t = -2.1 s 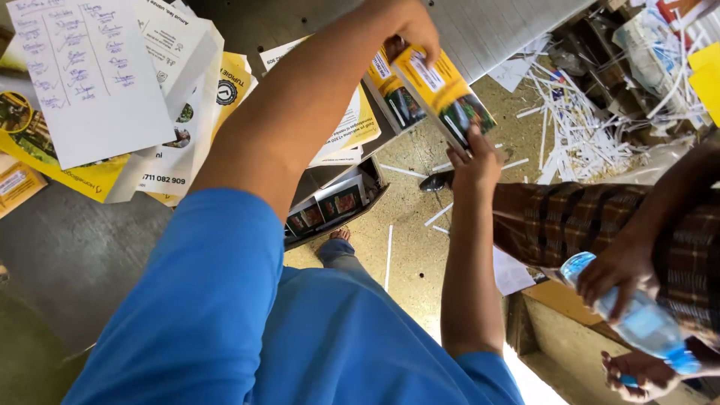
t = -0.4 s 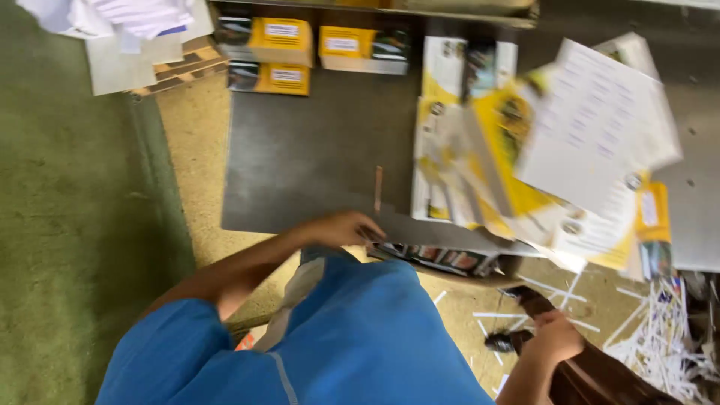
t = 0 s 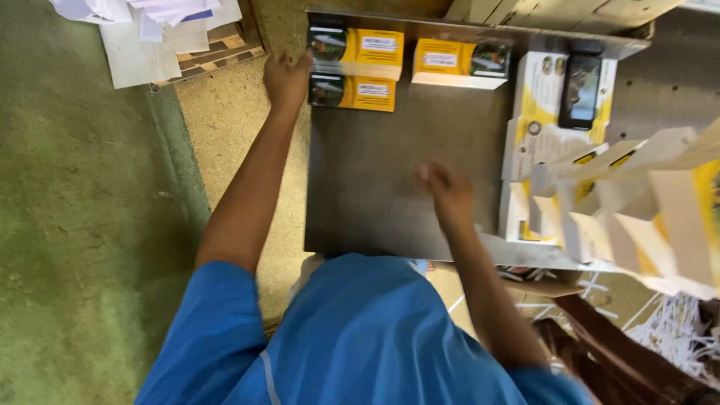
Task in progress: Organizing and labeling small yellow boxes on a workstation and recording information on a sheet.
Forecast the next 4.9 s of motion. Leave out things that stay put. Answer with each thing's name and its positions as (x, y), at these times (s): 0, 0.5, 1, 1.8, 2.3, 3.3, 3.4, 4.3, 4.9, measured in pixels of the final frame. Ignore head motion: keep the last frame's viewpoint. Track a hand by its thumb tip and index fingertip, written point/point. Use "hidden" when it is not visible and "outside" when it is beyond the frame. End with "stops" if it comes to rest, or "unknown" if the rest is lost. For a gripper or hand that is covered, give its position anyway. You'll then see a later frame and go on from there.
stack of yellow printed cards: (356, 49) (356, 50) (357, 37) (391, 175) (406, 179) stops
left hand: (313, 57)/(290, 53) (327, 45)/(326, 51) (329, 43)/(325, 46) (322, 131)/(351, 150) (376, 190)/(375, 140) (378, 187)/(367, 140) (381, 185)/(366, 136) (385, 187)/(370, 137) (376, 185)/(373, 147)
right hand: (426, 174)/(424, 171) (376, 53)/(403, 53) (372, 39)/(396, 34) (411, 181)/(422, 175) (416, 203)/(451, 185) (415, 204)/(460, 181) (413, 204)/(460, 180) (411, 198)/(456, 177) (418, 204)/(449, 181)

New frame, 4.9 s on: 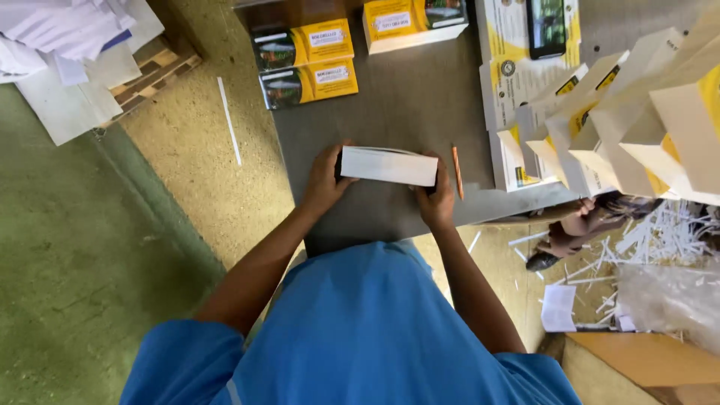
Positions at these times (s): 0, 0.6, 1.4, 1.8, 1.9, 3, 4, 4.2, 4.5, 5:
stack of yellow printed cards: (389, 165) (420, 90) (422, 55) stops
thin bunch of yellow printed cards: (308, 83) (308, 83) (308, 83) (308, 83) (308, 83) (313, 78) (390, 88) (432, 61) (431, 55) hidden
left hand: (361, 175)/(347, 137) (396, 99)/(377, 93) (396, 62)/(383, 67) (394, 60)/(382, 66) (393, 60)/(381, 65) (312, 102)/(310, 89) (366, 89)/(366, 89) (405, 62)/(407, 60) (407, 73)/(413, 64) (383, 81)/(371, 44)
right hand: (409, 181)/(434, 150) (445, 92)/(450, 80) (449, 57)/(462, 48) (451, 56)/(461, 49) (451, 55)/(465, 47) (334, 89)/(334, 88) (420, 76)/(417, 75) (467, 51)/(462, 53) (463, 55)/(461, 55) (460, 72)/(470, 47)

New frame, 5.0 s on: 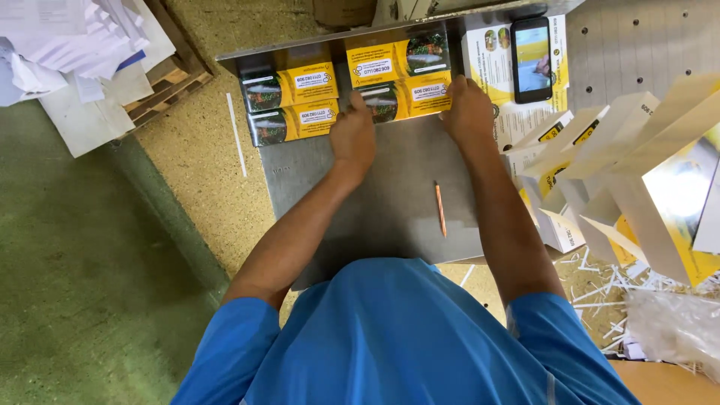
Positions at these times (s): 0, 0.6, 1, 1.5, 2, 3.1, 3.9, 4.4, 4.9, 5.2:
stack of yellow printed cards: (404, 100) (411, 96) (409, 95) (400, 101) (407, 98) (315, 239) (376, 261) (365, 218) stops
left hand: (366, 125)/(352, 93) (405, 116)/(409, 85) (404, 115)/(409, 91) (391, 119)/(375, 88) (368, 105)/(364, 109) (289, 253)/(271, 236) (351, 252)/(341, 215) (336, 223)/(316, 182) (341, 226)/(314, 167) (337, 225)/(329, 183)
right hand: (444, 117)/(452, 95) (440, 115)/(450, 82) (434, 89)/(435, 71) (435, 94)/(439, 71) (444, 95)/(450, 87) (347, 232)/(350, 209) (393, 275)/(406, 264) (389, 239)/(426, 208) (388, 233)/(413, 207) (389, 233)/(414, 207)

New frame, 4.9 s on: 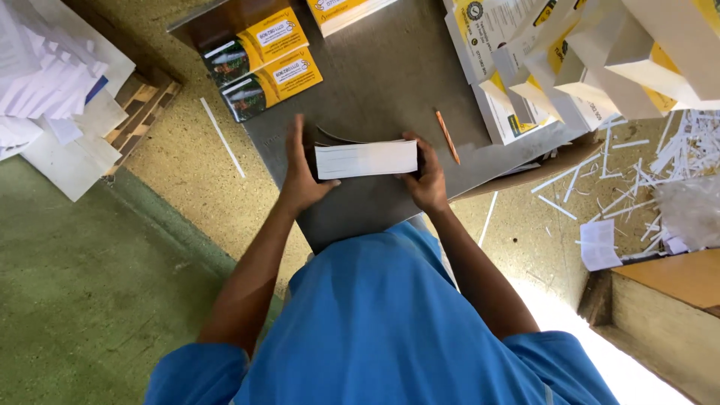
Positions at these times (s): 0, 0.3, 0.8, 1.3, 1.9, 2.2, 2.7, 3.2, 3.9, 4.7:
stack of yellow printed cards: (367, 159) (367, 159) (368, 165) (365, 161) (361, 165) (364, 169) (392, 189) (389, 185) (412, 189) (412, 189)
orange pen: (448, 137) (448, 137) (448, 137) (448, 137) (448, 137) (448, 137) (448, 137) (447, 138) outside outside
left hand: (344, 179)/(299, 121) (340, 179)/(319, 137) (341, 181)/(322, 145) (336, 181)/(314, 136) (334, 183)/(325, 149) (340, 193)/(325, 158) (379, 208)/(377, 191) (395, 211)/(387, 194) outside outside
right hand: (395, 174)/(413, 139) (395, 174)/(413, 138) (399, 177)/(422, 130) (400, 176)/(411, 131) (397, 179)/(415, 142) (405, 183)/(418, 150) (422, 187)/(419, 178) (446, 151)/(458, 156) outside outside

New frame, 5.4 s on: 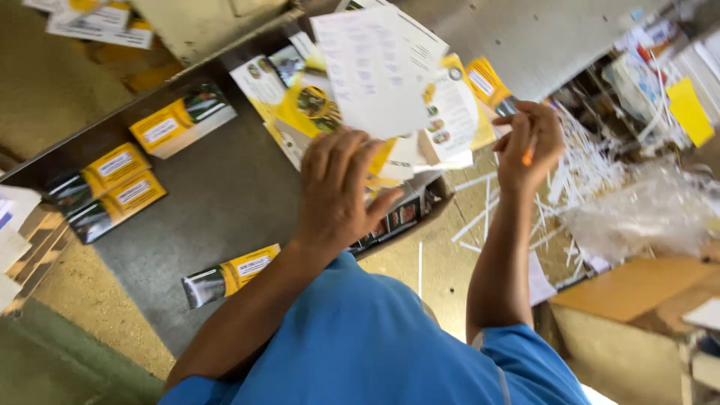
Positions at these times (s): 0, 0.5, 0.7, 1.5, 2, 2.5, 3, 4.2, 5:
orange pen: (529, 151) (528, 132) (533, 134) (517, 166) (546, 183) (426, 120) (410, 69) (402, 36) (403, 34)
left hand: (403, 191)/(377, 143) (416, 195)/(379, 139) (410, 194)/(374, 135) (268, 248)/(259, 268) (203, 185)/(148, 168) (371, 190)/(355, 134) (363, 174)/(355, 137) (362, 167)/(351, 136) (364, 166)/(353, 137)
right hand: (522, 117)/(514, 110) (531, 123)/(524, 117) (534, 123)/(526, 119) (503, 152)/(511, 149) (545, 173)/(542, 156) (404, 110)/(387, 85) (379, 55)/(361, 43) (367, 16)/(356, 28) (369, 13)/(355, 22)

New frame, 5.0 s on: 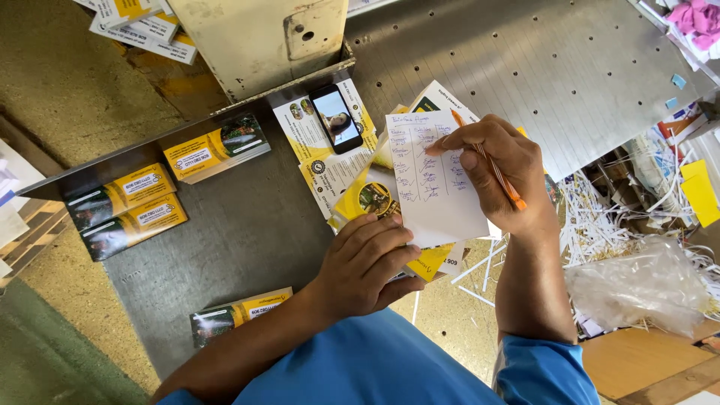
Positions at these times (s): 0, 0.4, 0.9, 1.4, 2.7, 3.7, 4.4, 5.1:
stack of yellow printed cards: (241, 316) (241, 316) (241, 316) (241, 316) (230, 346) (190, 362) (222, 260) (234, 177)
orange pen: (488, 160) (480, 192) (303, 384) (294, 252) (288, 250) stops
left hand: (428, 284)/(419, 248) outside outside (172, 323)/(160, 308) (190, 352)/(188, 341) (156, 378)/(162, 362) (176, 282)/(177, 277) (204, 195)/(211, 203)
right hand: (467, 150)/(446, 147) (461, 166)/(434, 161) (311, 338)/(315, 346) (293, 267)/(311, 271) (263, 337)/(275, 329) (222, 353)/(234, 334) (269, 239)/(277, 225) (272, 165)/(280, 156)

